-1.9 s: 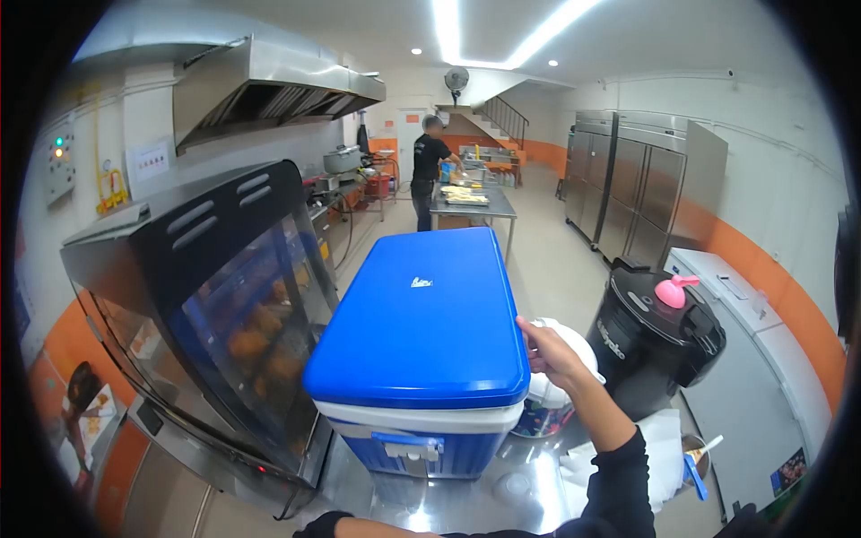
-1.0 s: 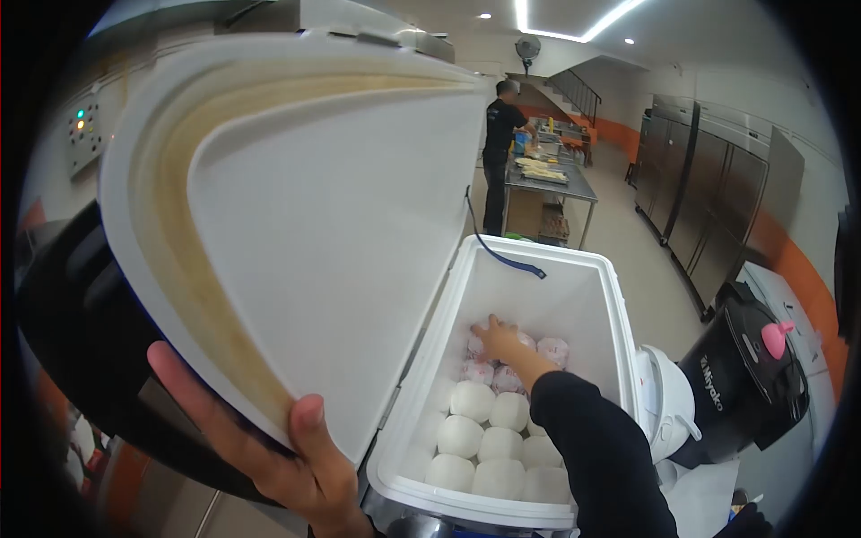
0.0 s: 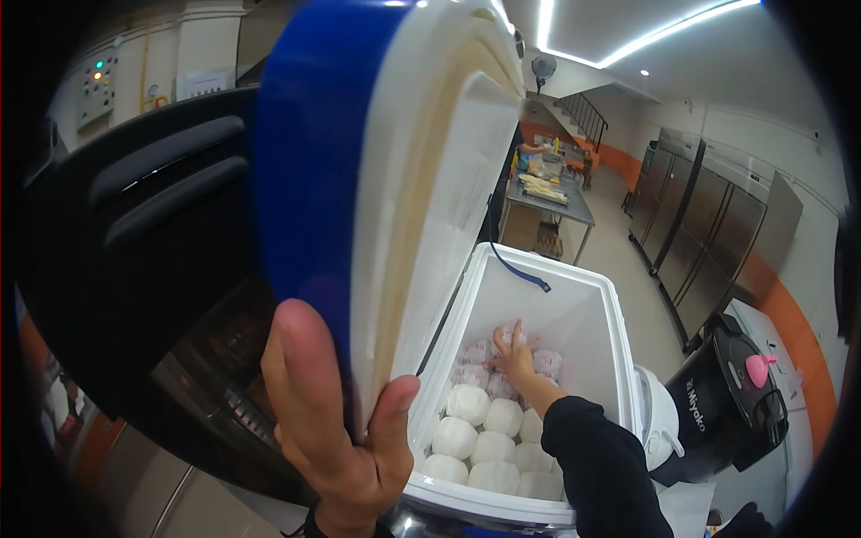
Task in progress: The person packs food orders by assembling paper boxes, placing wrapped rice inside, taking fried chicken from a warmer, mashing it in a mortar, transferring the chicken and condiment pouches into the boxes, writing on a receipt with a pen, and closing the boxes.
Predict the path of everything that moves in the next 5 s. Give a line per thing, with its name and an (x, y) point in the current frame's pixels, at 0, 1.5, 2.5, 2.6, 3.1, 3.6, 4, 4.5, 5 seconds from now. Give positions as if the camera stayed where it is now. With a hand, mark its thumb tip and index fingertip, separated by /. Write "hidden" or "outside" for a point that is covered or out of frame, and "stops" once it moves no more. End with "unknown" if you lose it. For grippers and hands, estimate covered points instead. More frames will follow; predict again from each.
blue cooler lid: (397, 202) (599, 375) (454, 537) (454, 537) hidden hidden hidden hidden hidden
left hand: (401, 388)/(281, 297) (676, 495)/(693, 472) unknown
right hand: (490, 364)/(491, 339) (749, 442)/(737, 419) unknown

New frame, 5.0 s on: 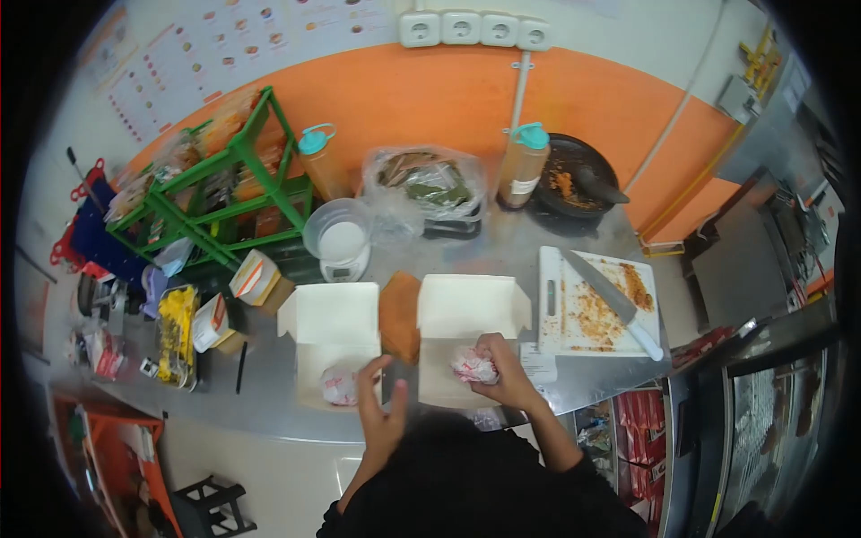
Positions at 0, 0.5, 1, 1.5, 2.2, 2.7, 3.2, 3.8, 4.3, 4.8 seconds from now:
paper-wrapped rice ball: (475, 366) (461, 380) (459, 377) (459, 377) (463, 378) (459, 384) (447, 383) stops
open paper meal box: (335, 346) (335, 346) (335, 346) (335, 346) (336, 344) (336, 347) (338, 352) (342, 368) stops
open paper meal box: (467, 339) (467, 339) (467, 339) (467, 339) (466, 343) (469, 346) (456, 347) (440, 345) (446, 350) (446, 350)
left hand: (397, 381)/(387, 361) (343, 371)/(322, 364) (343, 376)/(329, 365) (341, 384)/(330, 366) (331, 399)/(324, 382) (429, 413)/(429, 399) (298, 398)/(293, 380) (314, 409)/(298, 398) (496, 446)/(479, 452) (540, 449)/(533, 454)
right hand: (470, 382)/(475, 351) (470, 403)/(456, 385) (355, 403)/(349, 389) (356, 399)/(343, 373) (459, 379)/(467, 350) (467, 408)/(459, 367) (500, 394)/(503, 374) (486, 391)/(495, 370) (549, 490)/(542, 497) (766, 410)/(768, 409)

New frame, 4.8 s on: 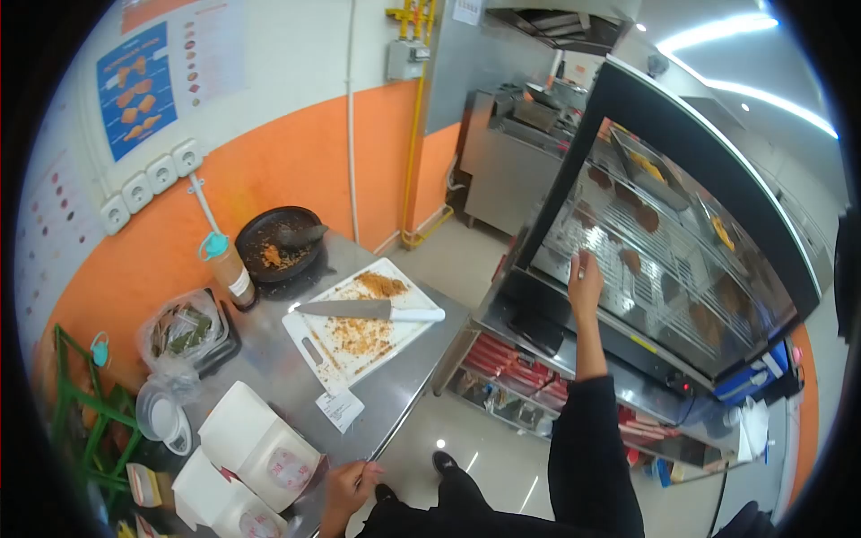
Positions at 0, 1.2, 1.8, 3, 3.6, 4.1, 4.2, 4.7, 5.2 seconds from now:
sliding glass warmer door: (612, 222) (612, 222) (612, 222) (612, 222) (714, 283) (690, 268) (677, 256) (702, 236) (702, 236)
sliding glass warmer door: (713, 296) (713, 296) (713, 296) (713, 296) (713, 296) (713, 296) (713, 296) (719, 325) (703, 298)
left hand: (371, 465)/(375, 471) (323, 536)/(328, 529) (185, 428)/(179, 412) (653, 282)/(649, 271) (671, 284)/(666, 272) (642, 263)/(638, 253) (618, 250)/(618, 241) (610, 219)/(607, 212) unknown
right hand: (574, 255)/(578, 252) (319, 319)/(315, 312) (181, 402)/(176, 394) (693, 337)/(691, 339) (727, 321)/(724, 321) (743, 355)/(751, 354) (745, 358)/(753, 359) (752, 356)/(753, 354) unknown

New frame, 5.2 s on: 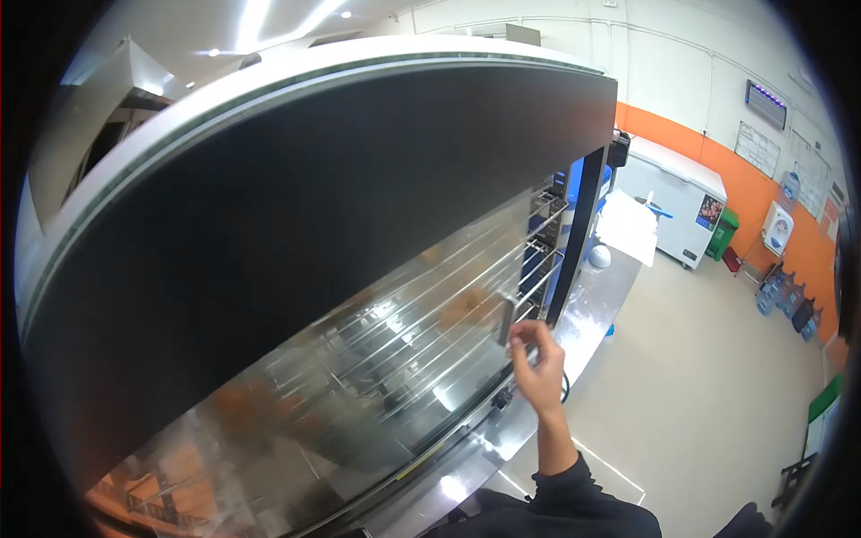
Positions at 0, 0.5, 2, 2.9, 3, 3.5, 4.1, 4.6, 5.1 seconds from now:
sliding glass warmer door: (397, 362) (306, 416) stops

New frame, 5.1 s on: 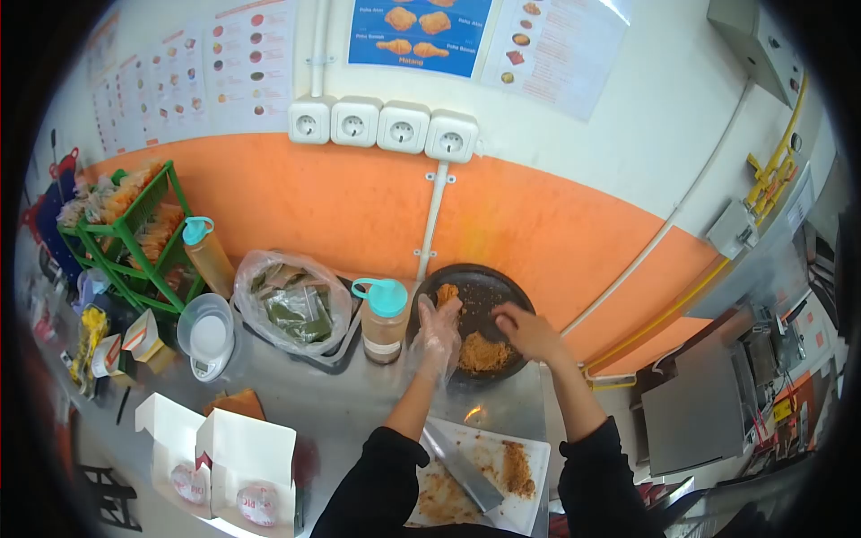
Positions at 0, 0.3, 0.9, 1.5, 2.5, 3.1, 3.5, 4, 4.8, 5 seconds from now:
dark stone pestle: (495, 323) (503, 322) (572, 328) (523, 336) (506, 376) hidden hidden hidden hidden hidden
fried chicken piece: (484, 354) (484, 354) (499, 351) (472, 332) (282, 509) hidden hidden hidden hidden hidden
left hand: (415, 299)/(454, 295) (436, 303)/(457, 303) (507, 370)/(499, 338) (463, 309)/(468, 304) (279, 514)/(273, 505) outside unknown
right hand: (492, 327)/(491, 324) (494, 325)/(494, 320) (568, 329)/(564, 323) (507, 357)/(505, 334) (540, 535)/(547, 521) outside unknown

